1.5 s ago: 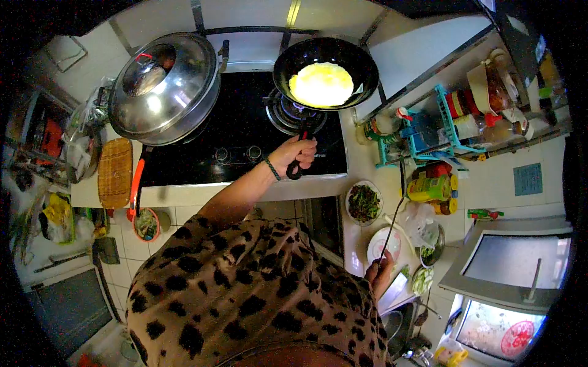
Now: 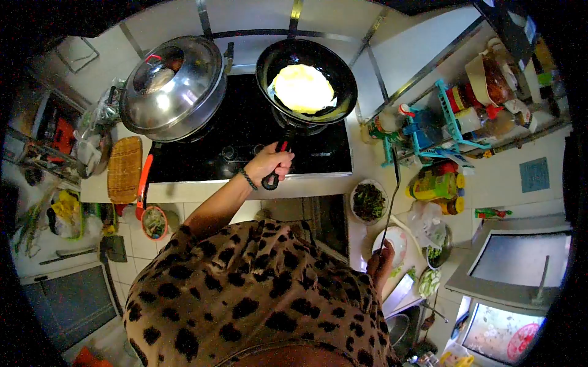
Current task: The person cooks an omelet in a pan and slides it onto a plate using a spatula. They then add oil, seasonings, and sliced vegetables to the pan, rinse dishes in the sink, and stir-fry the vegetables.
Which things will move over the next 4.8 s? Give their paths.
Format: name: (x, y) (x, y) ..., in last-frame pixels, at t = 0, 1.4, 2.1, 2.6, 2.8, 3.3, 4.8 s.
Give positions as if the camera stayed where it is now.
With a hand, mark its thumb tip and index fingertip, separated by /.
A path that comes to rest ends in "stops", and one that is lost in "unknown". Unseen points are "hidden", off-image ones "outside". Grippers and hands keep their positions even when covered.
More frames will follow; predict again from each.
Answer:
long metal spatula: (395, 193) (375, 150) (335, 109) (329, 97) (326, 96) (325, 94) (337, 101)
left hand: (294, 157)/(283, 154) (292, 156)/(289, 154) (300, 160)/(296, 159) (294, 161)/(298, 156) (294, 162)/(298, 157) (288, 161)/(293, 159) (287, 165)/(293, 164)
right hand: (378, 251)/(382, 241) (384, 213)/(385, 200) (375, 100)/(373, 98) (356, 86)/(353, 87) (354, 86)/(352, 86) (358, 83)/(363, 84) (367, 90)/(370, 89)

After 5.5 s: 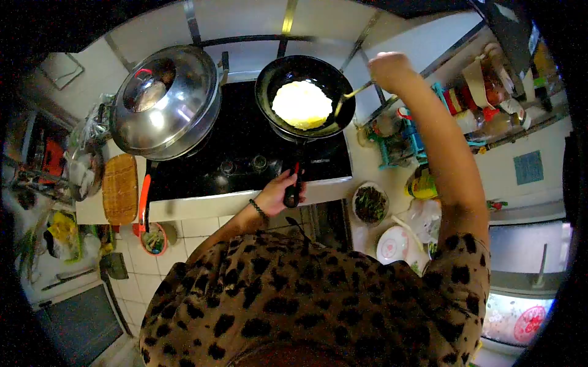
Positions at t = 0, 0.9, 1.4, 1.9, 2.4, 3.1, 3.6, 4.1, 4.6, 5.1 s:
black frying pan: (305, 98) (304, 98) (304, 98) (305, 97) (304, 97) (302, 95) (312, 102) (325, 98) (310, 128) (308, 110)
long metal spatula: (358, 91) (339, 115) (348, 116) (346, 76) (335, 68) (342, 118) (384, 159) (394, 175) (392, 183) (377, 152)
yellow omelet: (301, 105) (302, 100) (300, 104) (298, 103) (294, 107) (294, 94) (308, 102) (319, 87) (305, 120) (304, 109)
left hand: (295, 176)/(300, 176) (303, 171)/(307, 169) (302, 171)/(306, 168) (301, 170)/(305, 168) (300, 170)/(304, 170) (306, 167)/(300, 171) (307, 165)/(292, 173) (317, 153)/(306, 163) (298, 194)/(284, 207) (298, 181)/(290, 183)
right hand: (380, 76)/(380, 75) (360, 109)/(363, 109) (381, 104)/(381, 105) (370, 66)/(372, 65) (365, 67)/(364, 66) (379, 130)/(381, 133) (409, 213)/(406, 208) (411, 232)/(409, 225) (411, 237)/(404, 233) (398, 203)/(399, 188)

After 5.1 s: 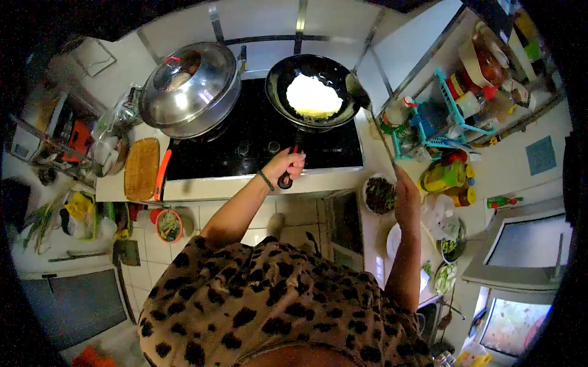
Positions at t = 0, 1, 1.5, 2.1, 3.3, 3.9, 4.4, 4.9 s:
long metal spatula: (378, 128) (340, 115) (345, 100) (353, 112) (338, 102) (353, 128) (339, 105) (336, 115)
left hand: (303, 156)/(296, 158) (301, 150)/(298, 150) (303, 148)/(299, 149) (298, 141)/(291, 144) (285, 144)/(290, 142) (261, 154)/(270, 157) (265, 159)/(277, 165) (268, 206)/(265, 193)
right hand: (401, 179)/(401, 164) (358, 135)/(352, 124) (364, 119)/(363, 115) (378, 135)/(373, 126) (358, 101)/(358, 103) (373, 158)/(369, 143) (340, 131)/(344, 125) (394, 265)/(386, 265)

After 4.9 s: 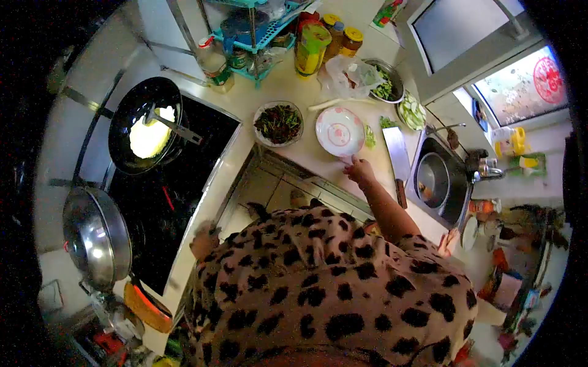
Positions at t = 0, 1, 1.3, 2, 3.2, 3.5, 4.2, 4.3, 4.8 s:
long metal spatula: (171, 126) (171, 126) (156, 118) (167, 105) (176, 117) stops
yellow omelet: (151, 134) (151, 134) (151, 134) (148, 134) (144, 144) stops
white plate with pink flowers: (340, 131) (159, 240) (150, 260) (134, 260) (156, 238) (285, 171) (324, 151) (322, 152) (328, 140)
pink and beige dishcloth: (448, 242) (448, 242) (448, 242) (448, 242) (448, 242) (448, 242) (450, 227) (447, 234) (338, 198)
left hand: (219, 232)/(208, 226) (171, 273)/(161, 256) (162, 285)/(156, 270) (148, 286)/(148, 270) (160, 274)/(160, 259) (268, 198)/(266, 182) (320, 167)/(314, 160) (319, 165)/(311, 161) (293, 201)/(292, 195)
right hand: (354, 155)/(349, 162) (182, 140)/(175, 122) (185, 120)/(171, 110) (194, 109)/(186, 103) (194, 200)/(189, 187) (325, 191)/(325, 180) (447, 200)/(449, 198) (445, 193)/(448, 190) (347, 191)/(340, 169)

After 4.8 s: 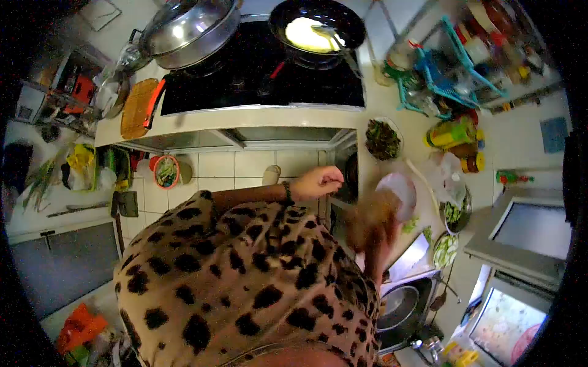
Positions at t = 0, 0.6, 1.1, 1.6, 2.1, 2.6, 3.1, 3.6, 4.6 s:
yellow omelet: (311, 35) (311, 35) (311, 35) (311, 35) (311, 35) (311, 35) (311, 35) (311, 31) (309, 22)
pink and beige dishcloth: (369, 220) (308, 70) (256, 104) (313, 95) (253, 45) (263, 38) (194, 95) (176, 107) (173, 105)
left hand: (337, 185)/(340, 182) (212, 128)/(213, 126) (207, 128)/(209, 127) (203, 137)/(205, 137) (248, 61)/(248, 52) (272, 44)/(269, 39) (197, 109)/(193, 101) (180, 103)/(169, 97) (278, 62)/(288, 74)
right hand: (379, 224)/(391, 208) (303, 76)/(308, 60) (250, 120)/(242, 108) (293, 97)/(294, 88) (265, 62)/(265, 56) (283, 115)/(280, 107) (290, 124)/(288, 127) (305, 142)/(304, 140) (378, 66)/(368, 53)

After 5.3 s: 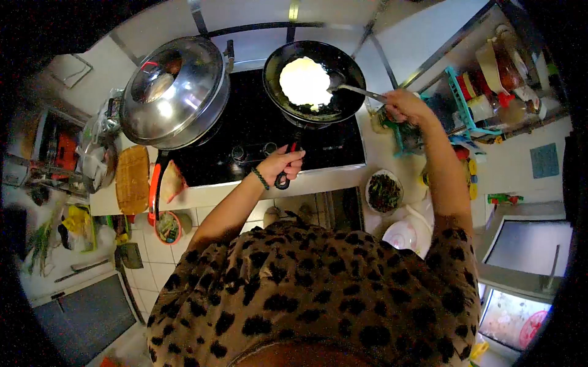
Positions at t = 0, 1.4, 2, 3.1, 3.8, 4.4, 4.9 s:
black frying pan: (314, 83) (385, 186) (400, 214) (411, 210) (411, 204) stops
long metal spatula: (360, 91) (420, 242) (427, 272) (420, 281) (423, 274) (418, 272) (431, 284)
yellow omelet: (305, 83) (392, 230) (407, 260) (413, 270) (414, 272) (416, 279) (416, 279)
left hand: (303, 153)/(298, 157) (335, 280)/(333, 277) (359, 299)/(358, 292) (357, 286)/(356, 281) (362, 281)/(360, 276) (362, 276)/(361, 272) (360, 276)/(358, 270)
right hand: (387, 102)/(384, 104) (425, 277)/(427, 262) (427, 295)/(429, 285) (414, 306)/(418, 296) (420, 299)/(424, 290) (423, 297)/(423, 290) (439, 306)/(438, 299)

